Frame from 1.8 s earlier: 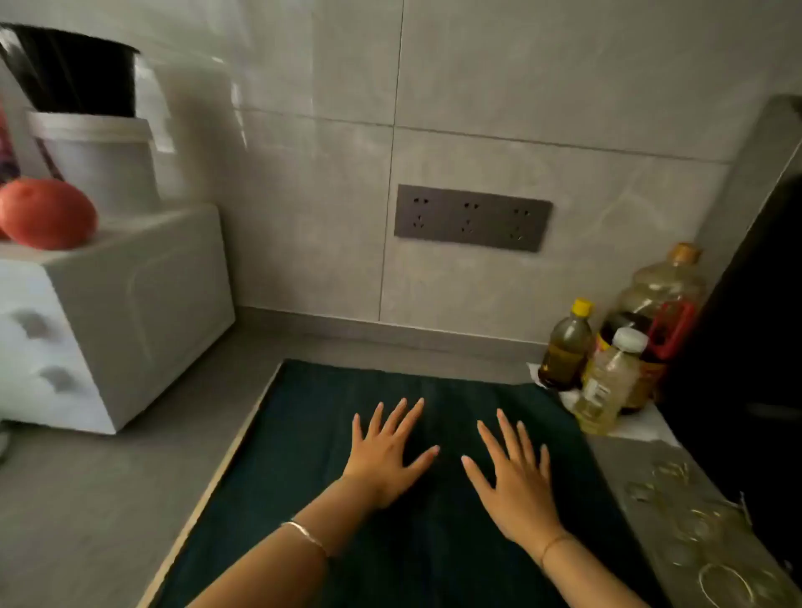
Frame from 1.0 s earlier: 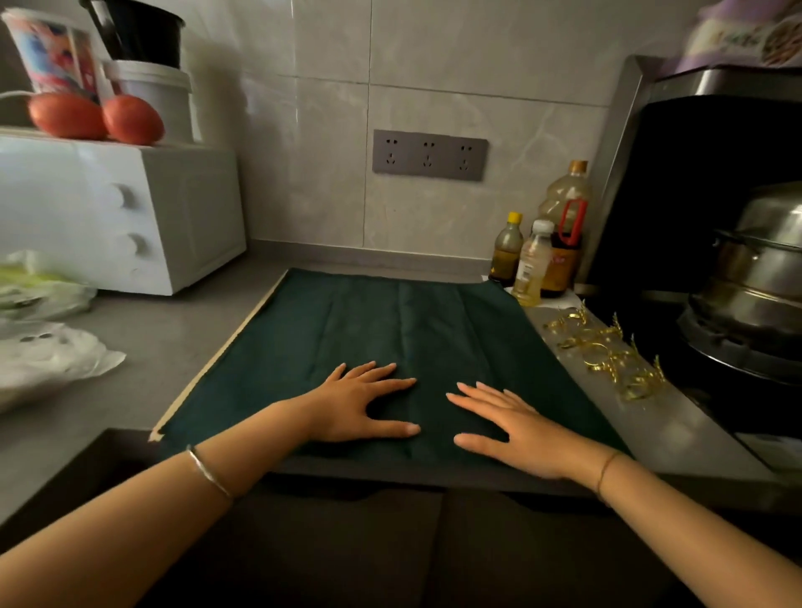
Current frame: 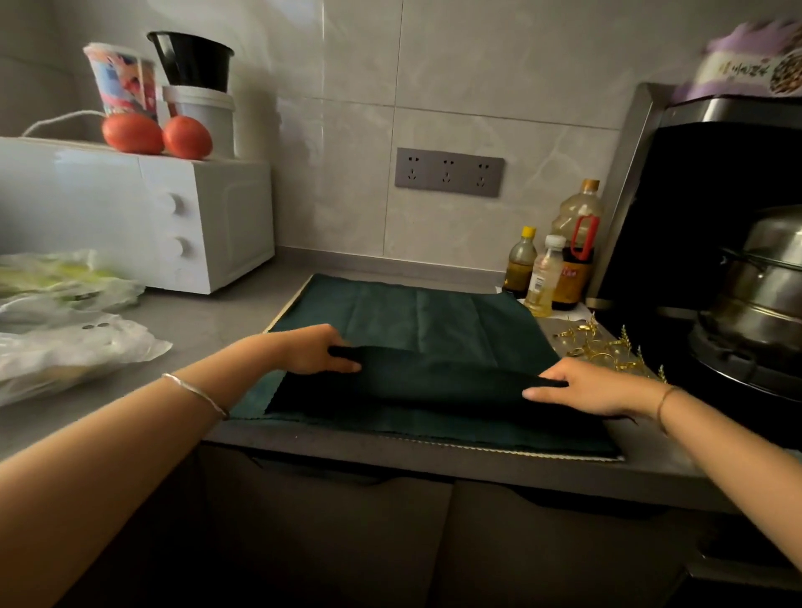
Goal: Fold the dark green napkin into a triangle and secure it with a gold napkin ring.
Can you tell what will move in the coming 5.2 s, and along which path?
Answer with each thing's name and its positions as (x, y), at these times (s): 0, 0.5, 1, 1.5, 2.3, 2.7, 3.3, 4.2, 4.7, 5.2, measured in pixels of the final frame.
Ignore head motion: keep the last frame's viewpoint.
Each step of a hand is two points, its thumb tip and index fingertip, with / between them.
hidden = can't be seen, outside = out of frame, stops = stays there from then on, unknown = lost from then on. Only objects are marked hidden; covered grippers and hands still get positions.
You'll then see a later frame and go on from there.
dark green napkin: (420, 357) (423, 367) (422, 365) (418, 362) (417, 331) (414, 353) (414, 353) (414, 353) (414, 353) (405, 356)
left hand: (360, 370)/(337, 376) (358, 313)/(350, 317) (367, 303)/(363, 302) (367, 295)/(363, 293) (367, 344)/(392, 323) (397, 355)/(389, 353) (417, 358)/(413, 335) (401, 351)/(390, 329) (331, 334)/(314, 315) (326, 328)/(306, 311)
right hand: (519, 396)/(555, 408) (500, 320)/(506, 333) (480, 319)/(483, 317) (478, 309)/(480, 307) (440, 347)/(425, 333) (431, 347)/(419, 342) (481, 353)/(496, 338) (412, 341)/(416, 326) (382, 325)/(394, 313) (324, 302)/(332, 295)

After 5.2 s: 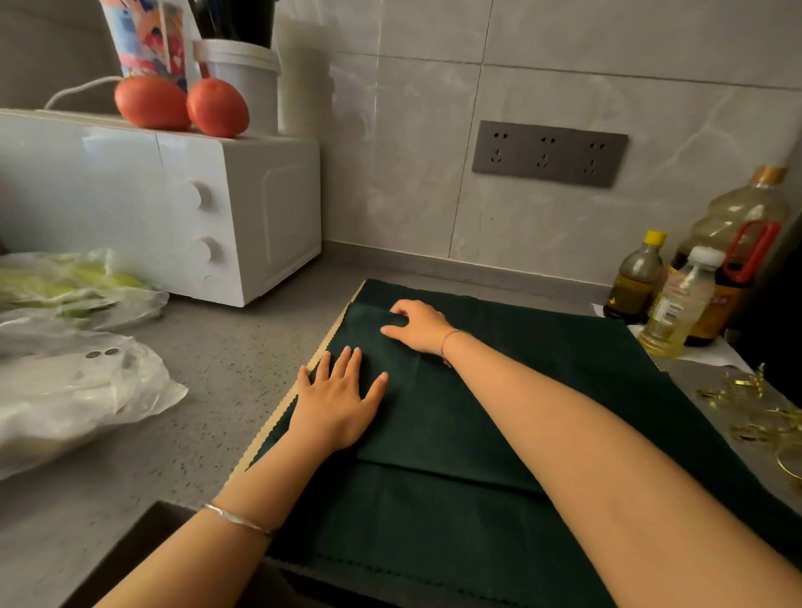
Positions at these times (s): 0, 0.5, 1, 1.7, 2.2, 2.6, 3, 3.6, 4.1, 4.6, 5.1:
dark green napkin: (482, 407) (484, 404) (509, 415) (506, 420) (506, 420) (506, 420) (506, 420) (525, 415) (539, 430) stops
left hand: (383, 372)/(357, 341) (378, 349)/(373, 324) (437, 442)/(433, 399) (425, 395)/(422, 364) (426, 396)/(423, 364) (445, 403)/(422, 365) (518, 400)/(485, 361) (519, 401)/(510, 365) (518, 395)/(514, 366) (533, 408)/(524, 373) (533, 407)/(520, 370)
right hand: (379, 328)/(389, 316) (435, 353)/(415, 345) (526, 457)/(492, 441) (477, 385)/(472, 398) (465, 373)/(467, 350) (530, 348)/(531, 328) (535, 372)/(554, 351) (655, 363)/(655, 350) (561, 467)/(548, 443) (578, 399)/(551, 385) (565, 419)/(555, 384)

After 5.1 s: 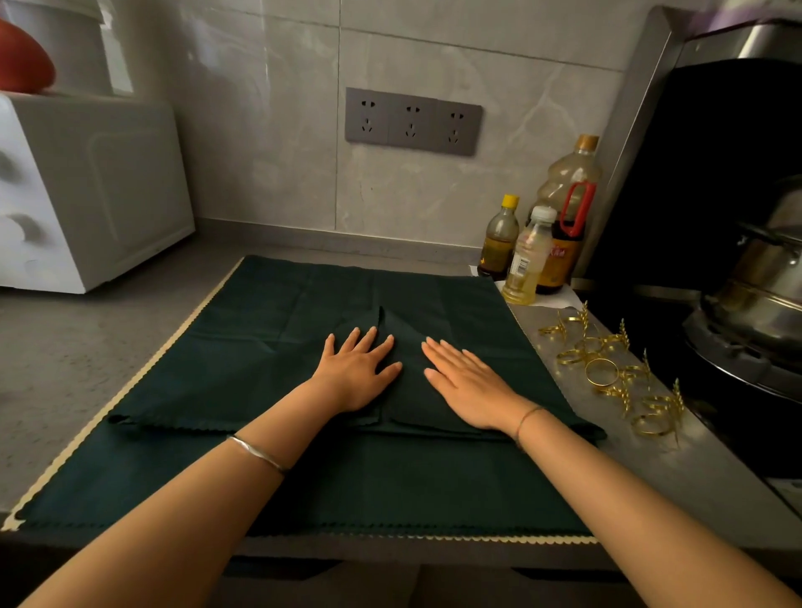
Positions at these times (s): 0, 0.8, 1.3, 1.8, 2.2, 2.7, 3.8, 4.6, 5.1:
dark green napkin: (395, 380) (395, 380) (395, 380) (374, 377) (365, 369) (364, 368) (363, 375) (387, 399) (400, 369)
left hand: (399, 361)/(392, 330) (412, 410)/(403, 373) (393, 451)/(405, 410) (392, 470)/(398, 436) (397, 465)/(411, 405) (396, 471)/(408, 405) (319, 397)/(336, 371) (303, 413)/(347, 397) (336, 384)/(341, 380)
right hand: (425, 368)/(421, 339) (486, 448)/(463, 398) (518, 436)/(468, 411) (484, 294)/(488, 269) (398, 320)/(405, 306) (412, 309)/(400, 298) (368, 447)/(349, 405) (470, 442)/(455, 435) (453, 417)/(457, 420)

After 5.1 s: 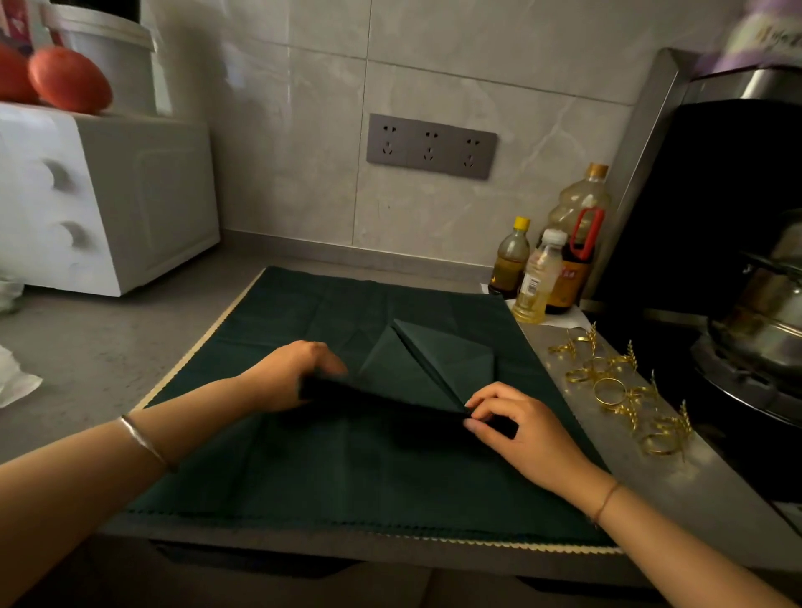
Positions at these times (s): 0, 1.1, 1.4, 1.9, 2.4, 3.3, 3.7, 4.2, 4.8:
dark green napkin: (414, 376) (426, 393) (432, 394) (421, 390) (421, 390) (412, 377) (409, 373) (406, 375) (444, 410)
left hand: (352, 388)/(358, 385) (417, 363)/(410, 326) (424, 380)/(412, 355) (412, 392)/(411, 360) (399, 395)/(400, 362) (424, 413)/(416, 375) (403, 396)/(413, 376) (380, 345)/(381, 334) (424, 387)/(403, 349)
right hand: (463, 424)/(467, 427) (448, 362)/(456, 347) (460, 356)/(466, 335) (430, 356)/(417, 340) (434, 363)/(424, 337) (463, 379)/(459, 375) (450, 380)/(459, 383) (447, 380)/(454, 382) (451, 363)/(466, 362)

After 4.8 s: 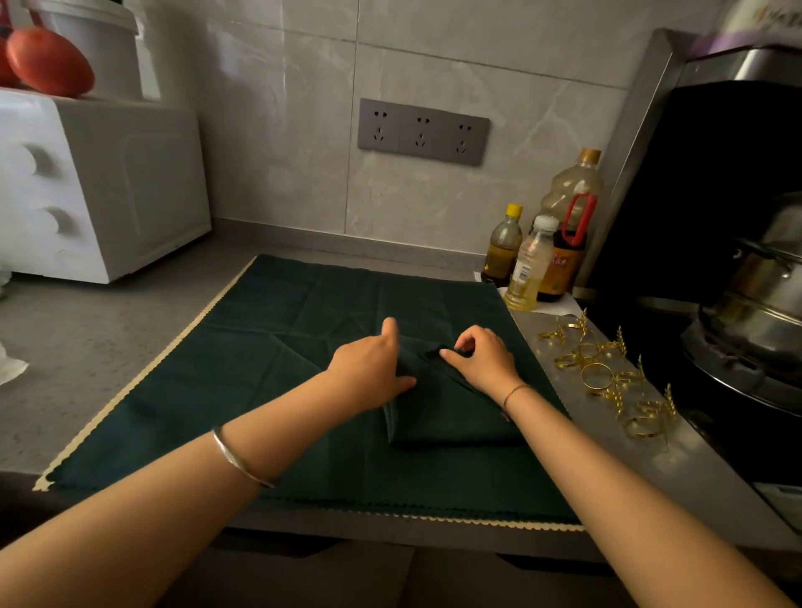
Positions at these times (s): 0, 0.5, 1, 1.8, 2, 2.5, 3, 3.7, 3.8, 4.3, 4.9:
dark green napkin: (432, 395) (441, 401) (450, 402) (447, 398) (446, 395) (448, 383) (452, 384) (435, 377) (433, 373) (432, 388) (431, 395)
left hand: (411, 372)/(392, 335) (423, 373)/(432, 346) (422, 373)/(430, 345) (416, 449)/(437, 394) (410, 441)/(430, 392) (420, 372)/(417, 342) (422, 371)/(439, 346) (416, 369)/(428, 351) (419, 354)/(428, 336) (418, 438)/(438, 355) (430, 436)/(447, 386)
right hand: (441, 349)/(455, 348) (449, 357)/(439, 355) (505, 425)/(486, 395) (483, 443)/(487, 420) (480, 442)/(486, 422) (478, 408)/(494, 406) (477, 405)/(467, 374) (460, 385)/(433, 350) (471, 376)/(442, 349) (433, 390)/(431, 396) (457, 422)/(449, 397)

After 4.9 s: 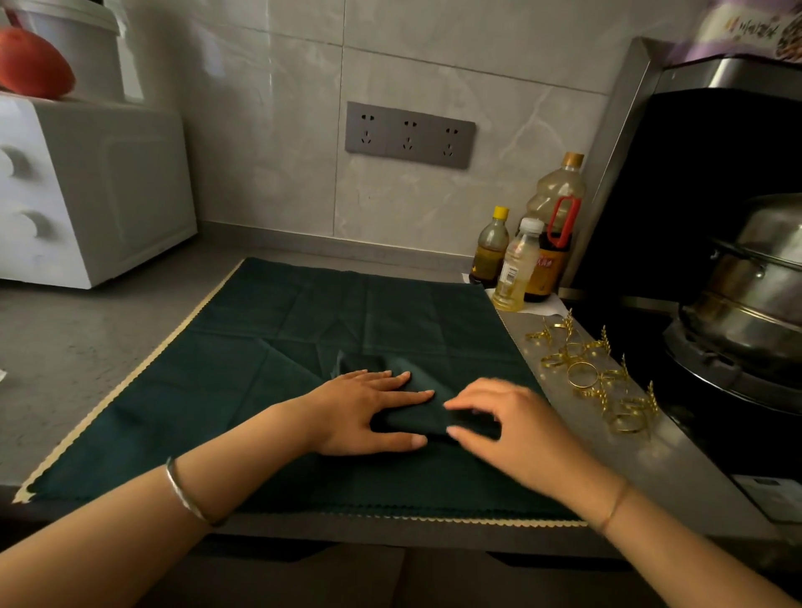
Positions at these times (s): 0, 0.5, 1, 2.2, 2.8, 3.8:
dark green napkin: (420, 399) (420, 391) (420, 382) (464, 379) (424, 366) (398, 382)
gold leaf napkin ring: (593, 389) (593, 389) (593, 389) (607, 395) (554, 393) (449, 394)
left hand: (419, 439)/(436, 389) (396, 404)/(389, 392) (397, 351)/(375, 342) (481, 384)/(487, 365) (441, 367)/(442, 349) (445, 408)/(457, 369)
right hand: (446, 426)/(438, 400) (451, 415)/(447, 396) (450, 399)/(465, 395) (594, 391)/(603, 382) (535, 396)/(545, 381) (461, 397)/(458, 383)

